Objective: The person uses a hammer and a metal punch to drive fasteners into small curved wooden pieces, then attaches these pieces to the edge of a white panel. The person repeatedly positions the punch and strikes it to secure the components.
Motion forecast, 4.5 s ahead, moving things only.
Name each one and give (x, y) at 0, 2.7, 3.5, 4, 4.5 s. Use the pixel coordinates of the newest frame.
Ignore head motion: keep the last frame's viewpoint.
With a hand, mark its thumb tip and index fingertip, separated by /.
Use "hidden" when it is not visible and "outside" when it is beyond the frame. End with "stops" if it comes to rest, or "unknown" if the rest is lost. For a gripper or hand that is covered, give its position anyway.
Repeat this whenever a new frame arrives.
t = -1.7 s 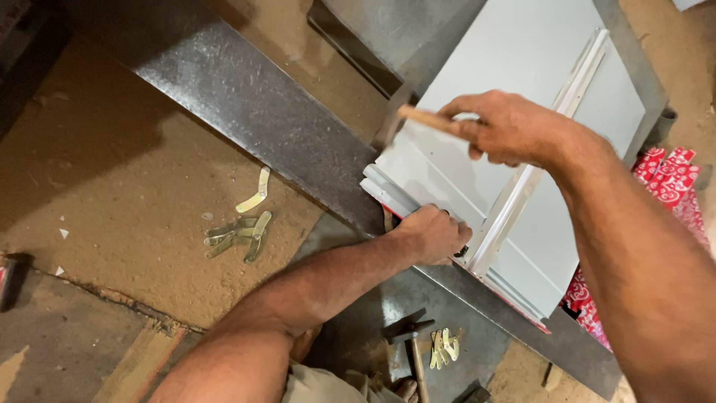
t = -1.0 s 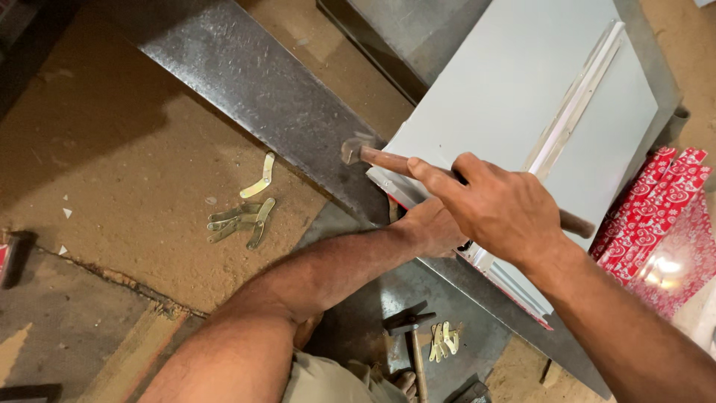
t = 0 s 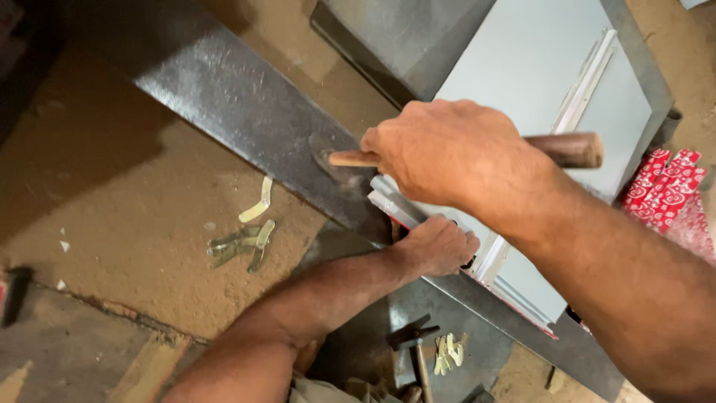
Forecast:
hammer with dark wooden handle: (447, 154) outside outside hidden hidden
white metal panel with red patterned back: (543, 140) outside outside outside outside
metal punch: (468, 262) (430, 217) (431, 230) (431, 239) (433, 260)
left hand: (458, 262)/(459, 243) (426, 227)/(427, 212) unknown
right hand: (394, 168)/(386, 167) outside outside (563, 361)/(561, 364) (572, 255)/(599, 265)

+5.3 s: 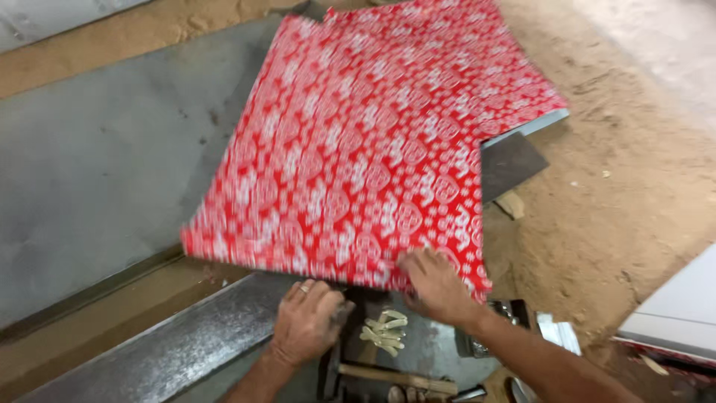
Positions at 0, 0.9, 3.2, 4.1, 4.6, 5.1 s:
white metal panel with red patterned back: (347, 162) (299, 109) hidden (218, 234) (245, 238) (245, 238)
metal punch: (341, 311) hidden hidden (294, 292) (368, 310) (358, 314)
small dark metal block: hidden hidden (422, 296) (401, 311) (412, 329) (458, 311)
left hand: (353, 304)/(339, 295) (258, 175)/(202, 147) unknown
right hand: (407, 293)/(400, 262) (367, 358)/(365, 319) (408, 302)/(403, 284) (404, 330)/(400, 313) (418, 338)/(413, 330) (452, 323)/(454, 308)

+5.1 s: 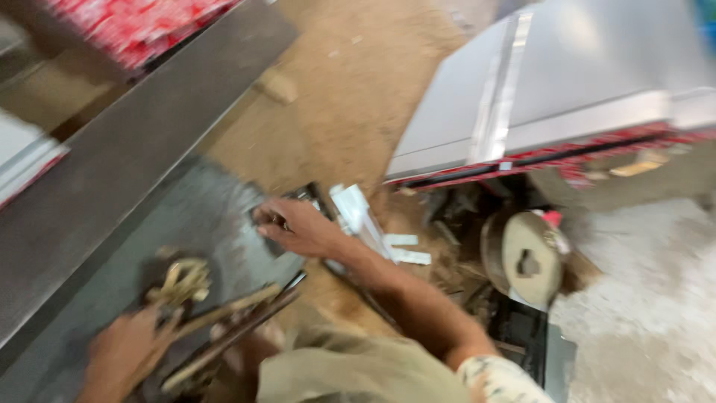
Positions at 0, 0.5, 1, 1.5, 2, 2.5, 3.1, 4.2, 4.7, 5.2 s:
white metal panel with red patterned back: (22, 154) (22, 154) (22, 154) (22, 154) (22, 154) (22, 154) (22, 154) (22, 154) outside outside
metal punch: (156, 269) (151, 276) (133, 253) (169, 293) (190, 285) (201, 291) hidden (116, 252) (41, 249) (44, 250)
small curved golden piece: hidden hidden hidden hidden hidden hidden hidden (119, 224) (127, 164) (120, 144)
small dark metal block: (264, 216) (243, 228) (223, 239) (205, 249) (210, 267) (215, 287) hidden (151, 195) (164, 145) (149, 139)
left hand: (184, 311)/(167, 302) (181, 274)/(178, 258) (159, 240)/(136, 239) (177, 302)/(168, 286) (191, 307)/(186, 281) (202, 312)/(192, 300) (206, 336)/(199, 323) (159, 257)/(137, 262) (34, 248)/(22, 241) (41, 246)/(23, 243)
right hand: (261, 230)/(259, 215) (536, 172)/(537, 173) (419, 191)/(421, 188) (224, 266)/(201, 258) (233, 276)/(222, 268) (225, 282)/(225, 280) (231, 298)/(228, 290) (154, 215)/(129, 206) (165, 153)/(148, 139) (148, 147)/(138, 133)

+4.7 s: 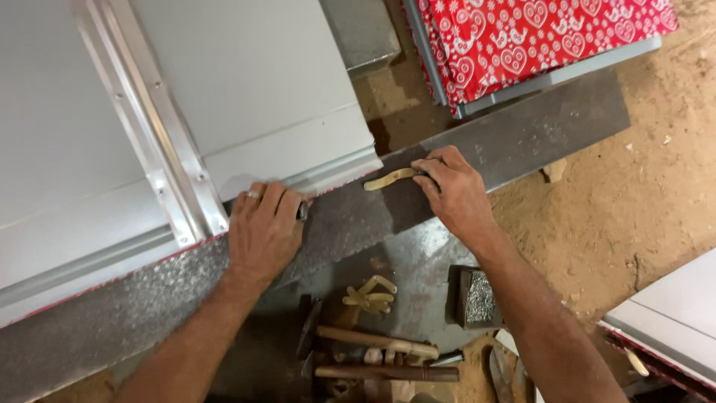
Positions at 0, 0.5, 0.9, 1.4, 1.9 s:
white metal panel with red patterned back: (162, 123) (177, 121) (181, 122) (182, 122) (163, 157)
metal punch: (302, 212) (301, 211) (301, 210) (298, 208) (251, 166)
small curved golden piece: (390, 178) (396, 159) (395, 159) (395, 161) (390, 176)
small dark metal block: (423, 174) (415, 162) (412, 162) (411, 162) hidden
left hand: (298, 207)/(297, 200) (300, 205)/(295, 200) (300, 207)/(295, 200) (301, 199)/(292, 203) (283, 162)/(275, 168)
right hand: (418, 180)/(416, 163) (409, 167)/(410, 154) (405, 167)/(408, 154) (405, 169)/(409, 157) (394, 339)/(383, 324)

